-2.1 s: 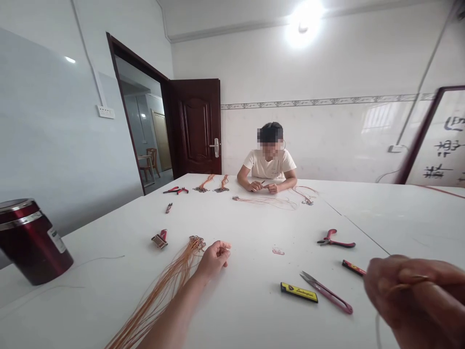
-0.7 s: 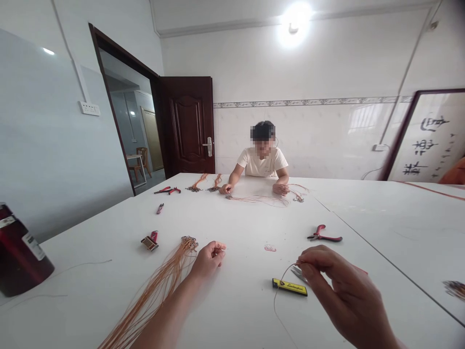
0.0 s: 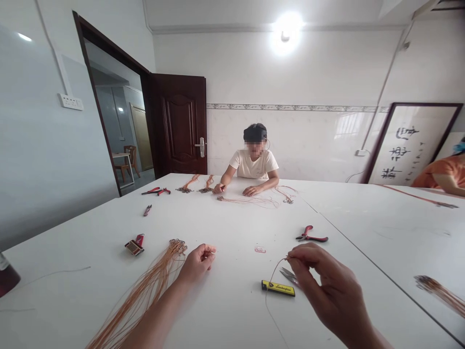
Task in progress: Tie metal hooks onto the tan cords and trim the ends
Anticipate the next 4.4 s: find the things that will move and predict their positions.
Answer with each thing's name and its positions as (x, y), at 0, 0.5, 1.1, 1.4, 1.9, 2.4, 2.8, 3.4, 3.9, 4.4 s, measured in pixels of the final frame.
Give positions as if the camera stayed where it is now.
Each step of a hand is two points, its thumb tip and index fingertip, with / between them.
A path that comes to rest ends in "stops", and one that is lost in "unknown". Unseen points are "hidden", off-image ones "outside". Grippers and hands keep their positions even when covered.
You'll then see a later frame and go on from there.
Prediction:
tan cord with metal hook: (267, 302) (267, 303) (267, 305) (269, 301) (265, 303) (253, 302) (253, 301) (251, 310) (248, 302) (260, 328)
left hand: (215, 255)/(216, 253) (215, 255)/(216, 253) (215, 255)/(217, 253) (236, 260)/(237, 249) (267, 268)/(264, 257) (258, 268)/(254, 259) (256, 268)/(253, 259) (256, 267)/(254, 259) (259, 266)/(254, 257) (263, 268)/(259, 259)
right hand: (298, 266)/(294, 266) (297, 263)/(292, 262) (296, 262)/(291, 260) (288, 261)/(283, 259) (272, 260)/(269, 266) (263, 266)/(261, 273) (261, 267)/(257, 273) (263, 267)/(260, 273) (251, 311)/(242, 316) (268, 270)/(263, 270)

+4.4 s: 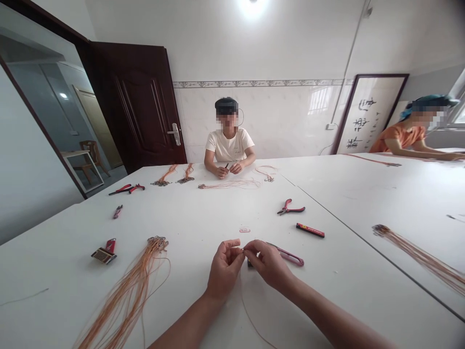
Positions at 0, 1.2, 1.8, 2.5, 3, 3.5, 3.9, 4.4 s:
tan cord with metal hook: (245, 308) (251, 318) (255, 330) (242, 309) (242, 302) (242, 306) (251, 325) (256, 334)
left hand: (244, 252)/(240, 243) (243, 251)/(239, 242) (248, 256)/(245, 246) (252, 262)/(250, 254) (252, 262)/(250, 254) (253, 262)/(250, 254) (250, 256)/(246, 247) (250, 258)/(247, 245)
right hand: (249, 252)/(245, 252) (283, 250)/(277, 250) (260, 259)/(253, 256) (260, 264)/(259, 269) (260, 264)/(259, 270) (260, 265)/(260, 271) (265, 252)/(260, 253) (261, 258)/(261, 266)

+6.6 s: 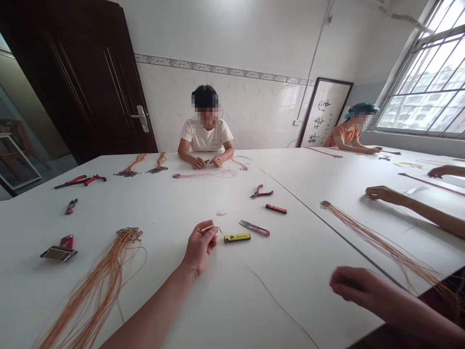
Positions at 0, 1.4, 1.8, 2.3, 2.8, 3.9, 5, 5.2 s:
pink thread snips: (255, 228) (241, 241) (256, 228) (259, 230) stops
tan cord with metal hook: (272, 299) (266, 293) (265, 298) (258, 292) (244, 279) (247, 283) (252, 288) (241, 280)
left hand: (217, 231)/(213, 226) (230, 242)/(228, 231) (228, 238)/(226, 230) (226, 238)/(225, 231) (224, 238)/(222, 231) (228, 239)/(227, 234) stops
right hand: (334, 291)/(340, 302) (237, 247)/(235, 249) (249, 230)/(249, 230) (253, 228)/(256, 230) (240, 243)/(233, 238) (241, 229)/(245, 249) (239, 236)/(246, 245) (237, 241)/(242, 245)

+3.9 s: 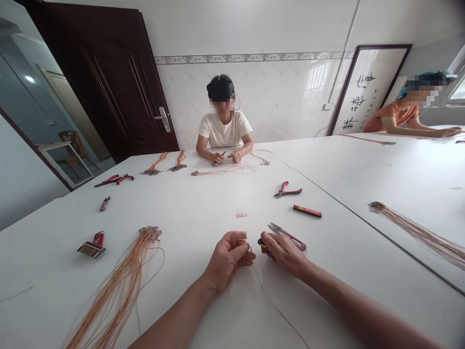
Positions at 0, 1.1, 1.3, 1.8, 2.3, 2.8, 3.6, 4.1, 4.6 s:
tan cord with metal hook: (272, 303) (279, 311) (264, 298) (259, 288) (291, 275) outside (422, 239) hidden hidden
left hand: (248, 246)/(246, 238) (251, 247)/(249, 239) (250, 248)/(247, 240) (248, 247)/(247, 240) (256, 246)/(252, 236) (255, 244)/(252, 234) (256, 243)/(251, 238) (254, 247)/(255, 244) (243, 250)/(244, 240)
right hand: (263, 234)/(269, 257) (260, 241)/(269, 251) (258, 246)/(264, 251) (257, 248)/(260, 259) (282, 220)/(280, 228) unknown

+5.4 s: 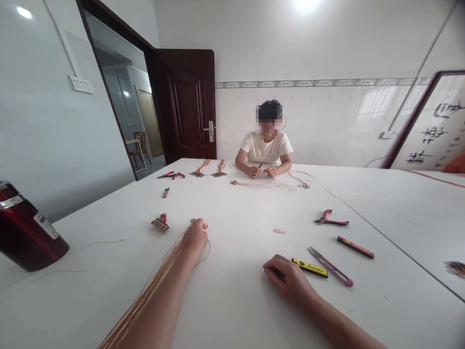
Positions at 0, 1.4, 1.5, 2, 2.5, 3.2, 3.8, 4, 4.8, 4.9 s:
tan cord with metal hook: (198, 262) (203, 260) (203, 262) (204, 261) (202, 263) (214, 268) (214, 267) (249, 269) (220, 275) (223, 276)
left hand: (204, 235)/(208, 228) (214, 229)/(215, 220) (214, 231)/(217, 223) (213, 231)/(217, 225) (209, 227)/(210, 221) (263, 251)/(271, 238) (266, 260)/(273, 250) (243, 243)/(247, 238) (285, 255)/(286, 247) (288, 257)/(286, 248)
right hand: (269, 270)/(264, 273) (273, 273)/(268, 277) (274, 273)/(268, 277) (274, 273)/(269, 277) (273, 275)/(268, 279) (280, 257)/(271, 259) (277, 255)/(274, 265) (278, 255)/(275, 266) (287, 254)/(281, 256) (288, 252)/(283, 254)

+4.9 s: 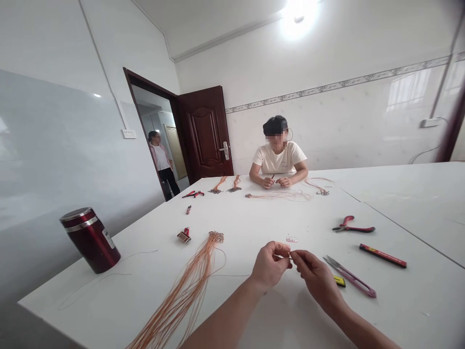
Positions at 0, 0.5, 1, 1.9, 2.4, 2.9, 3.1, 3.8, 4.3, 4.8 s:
right hand: (292, 255)/(290, 258) (287, 260)/(283, 256) (288, 261)/(286, 261) (288, 260)/(287, 257) (289, 261)/(287, 258) (288, 259)/(287, 258) (288, 259)/(287, 259) (290, 263)/(287, 261) (292, 266)/(288, 262) (293, 269)/(288, 263)

